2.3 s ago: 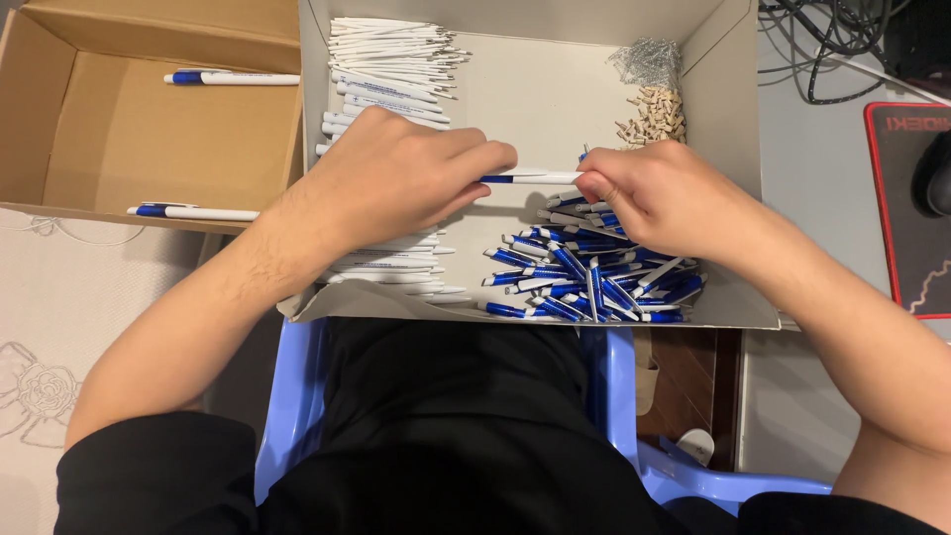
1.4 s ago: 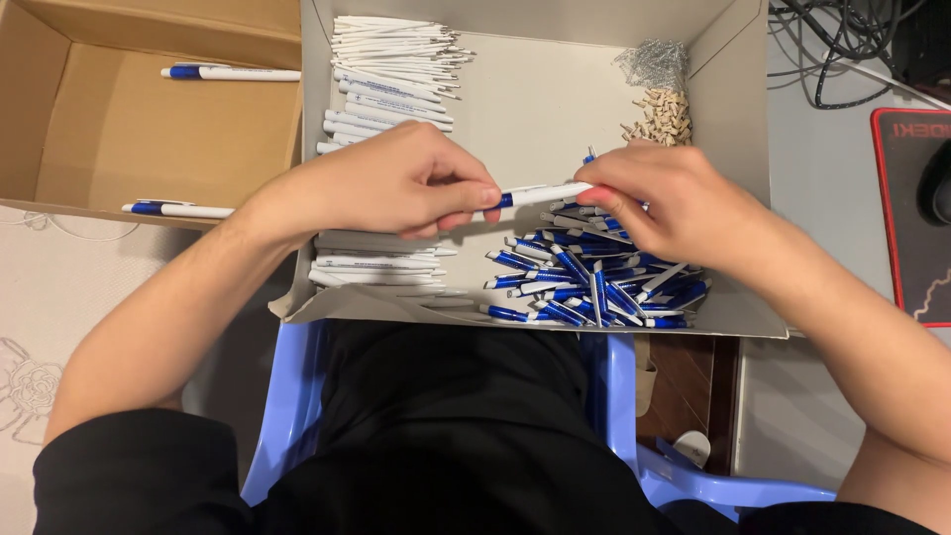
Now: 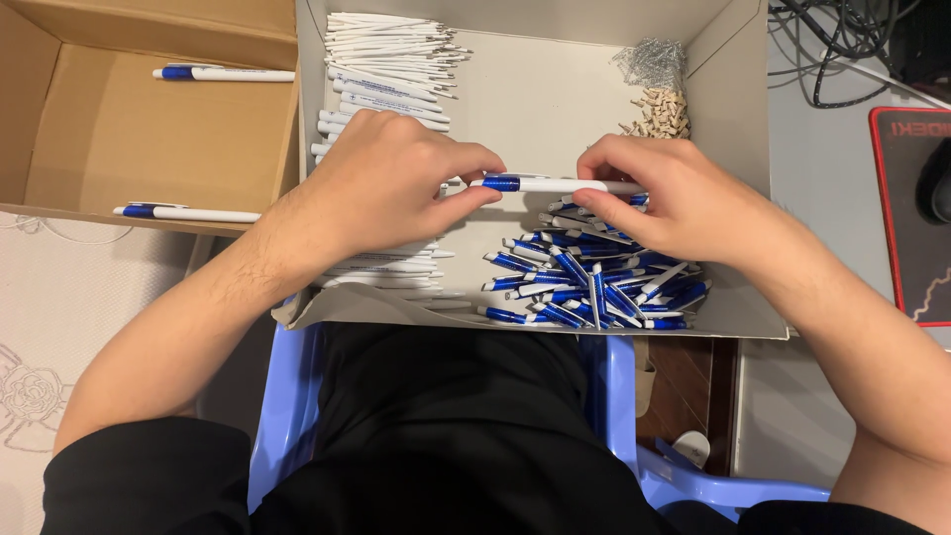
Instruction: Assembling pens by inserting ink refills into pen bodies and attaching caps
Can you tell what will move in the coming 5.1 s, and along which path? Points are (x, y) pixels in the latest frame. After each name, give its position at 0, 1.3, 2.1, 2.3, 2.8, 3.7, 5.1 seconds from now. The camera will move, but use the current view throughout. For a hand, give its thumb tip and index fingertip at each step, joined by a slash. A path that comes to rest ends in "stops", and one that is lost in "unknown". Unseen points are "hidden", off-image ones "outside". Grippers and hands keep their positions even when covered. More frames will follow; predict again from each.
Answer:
blue pen cap with white clip: (499, 183) (502, 185) (503, 185) (503, 184) (503, 184) (503, 184) (487, 155)
white pen barrel: (574, 186) (572, 187) (578, 187) (571, 188) (579, 188) (578, 188) (614, 144)
left hand: (490, 189)/(495, 177) (489, 192)/(495, 180) (488, 191)/(496, 182) (488, 192)/(496, 180) (490, 193)/(495, 180) (480, 195)/(492, 180) (465, 169)/(482, 145)
right hand: (582, 195)/(590, 194) (584, 191)/(574, 198) (580, 204)/(575, 187) (581, 196)/(572, 196) (579, 197)/(573, 197) (583, 187)/(567, 197) (612, 151)/(596, 161)

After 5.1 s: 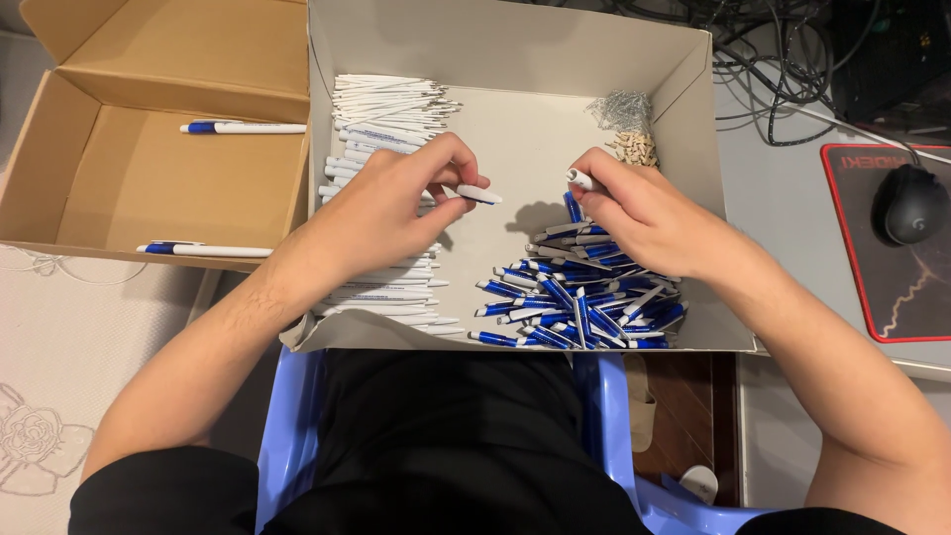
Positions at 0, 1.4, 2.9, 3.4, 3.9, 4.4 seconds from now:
blue pen cap with white clip: (474, 193) (528, 178) (437, 130) (453, 161) (510, 231) hidden
white pen barrel: (585, 181) (599, 229) hidden (744, 129) hidden hidden
left hand: (455, 206)/(469, 185) (513, 175)/(531, 171) (423, 136)/(436, 129) (440, 163)/(447, 161) (511, 237)/(515, 231) (537, 321)/(550, 304)
right hand: (584, 187)/(571, 196) (556, 193)/(524, 203) (614, 131)/(597, 127) (653, 146)/(639, 171) (606, 150)/(605, 147) (638, 190)/(562, 159)

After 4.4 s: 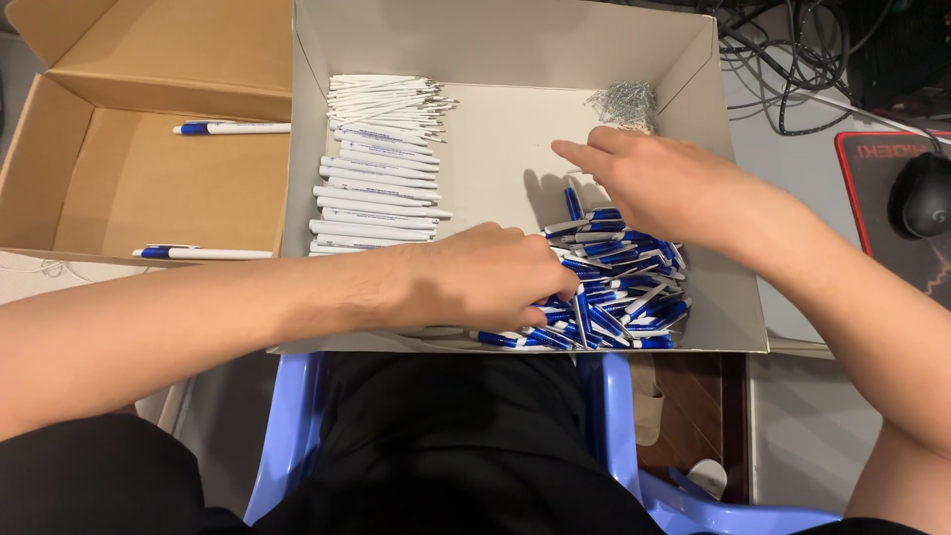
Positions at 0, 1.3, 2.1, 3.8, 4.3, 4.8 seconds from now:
left hand: (538, 318)/(551, 300) (467, 211)/(463, 217) (390, 36)/(358, 54) (387, 74)/(384, 75) unknown
right hand: (642, 181)/(563, 150) (597, 194)/(551, 179) (432, 194)/(401, 185) unknown

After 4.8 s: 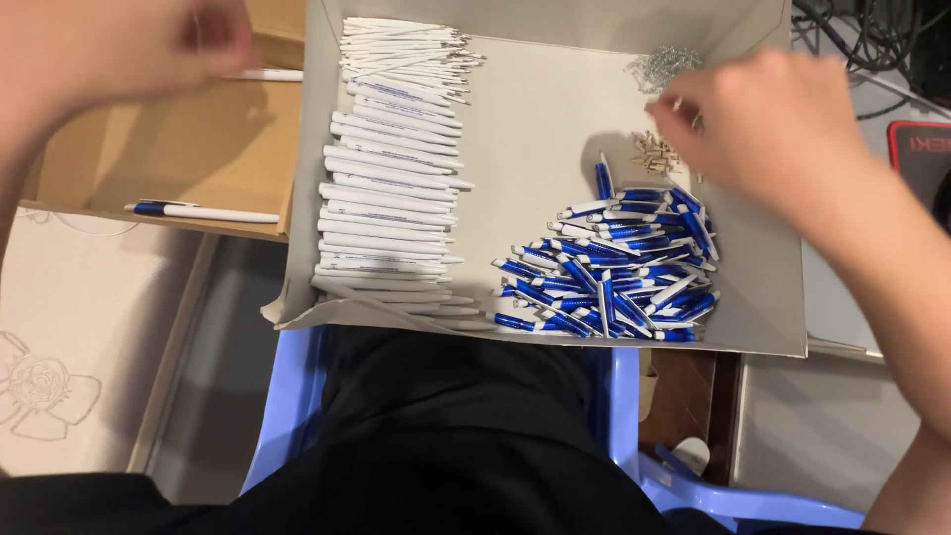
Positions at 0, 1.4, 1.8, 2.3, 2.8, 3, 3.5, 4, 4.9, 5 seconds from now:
blue pen cap with white clip: (149, 208) hidden (487, 136) (495, 163) (502, 168) (496, 175) (500, 184) (506, 194) (503, 182) (502, 183)
white pen barrel: (220, 214) (542, 159) (564, 143) (568, 164) (575, 170) (569, 180) stops
left hand: (250, 55)/(235, 61) (507, 173)/(558, 136) (496, 152)/(499, 137) (499, 190)/(507, 153) (509, 201)/(523, 156) (503, 183)/(499, 176) (506, 193)/(508, 179) (512, 191)/(497, 235) (505, 195)/(515, 188) (505, 197)/(515, 188)
right hand: (666, 103)/(691, 120) (579, 184)/(564, 116) (625, 147)/(612, 156) (601, 168)/(588, 174) (592, 180)/(583, 180) (589, 192)/(562, 156) (600, 178)/(593, 196) (600, 183)/(587, 171) (595, 191)/(580, 177) (598, 183)/(600, 201)

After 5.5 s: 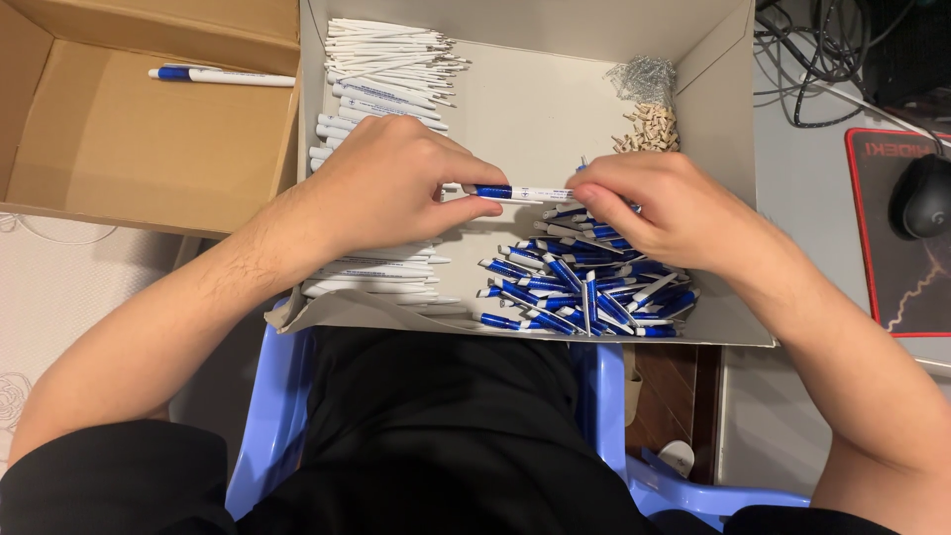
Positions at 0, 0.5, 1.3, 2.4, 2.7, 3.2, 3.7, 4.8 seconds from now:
right hand: (583, 192)/(583, 206) (582, 197)/(575, 206) (574, 217)/(570, 192) (579, 203)/(570, 207) (573, 217)/(567, 188) (573, 212)/(555, 195) (575, 207)/(578, 192) (573, 210)/(570, 195)

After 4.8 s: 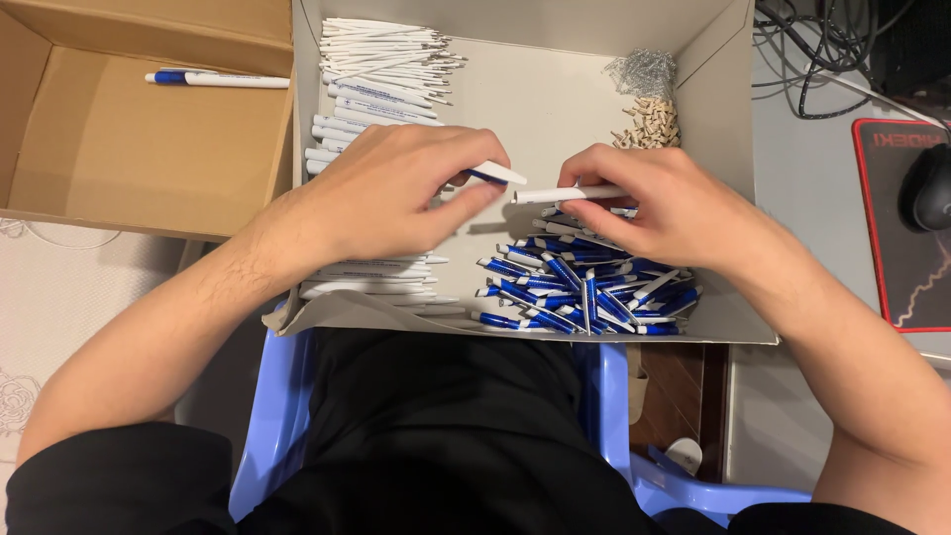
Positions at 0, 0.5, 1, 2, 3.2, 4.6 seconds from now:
blue pen cap with white clip: (492, 174) (480, 194) (474, 187) (419, 167) (466, 169) (412, 35)
white pen barrel: (569, 193) (568, 201) (574, 199) (605, 193) (607, 198) hidden
left hand: (491, 187)/(492, 193) (487, 205)/(503, 210) (475, 196)/(496, 203) (426, 177)/(445, 174) (445, 170)/(463, 170) (398, 42)/(363, 41)
right hand: (570, 207)/(568, 192) (570, 215)/(564, 199) (570, 214)/(552, 193) (599, 188)/(572, 189) (594, 196)/(581, 195) (718, 73)/(697, 89)

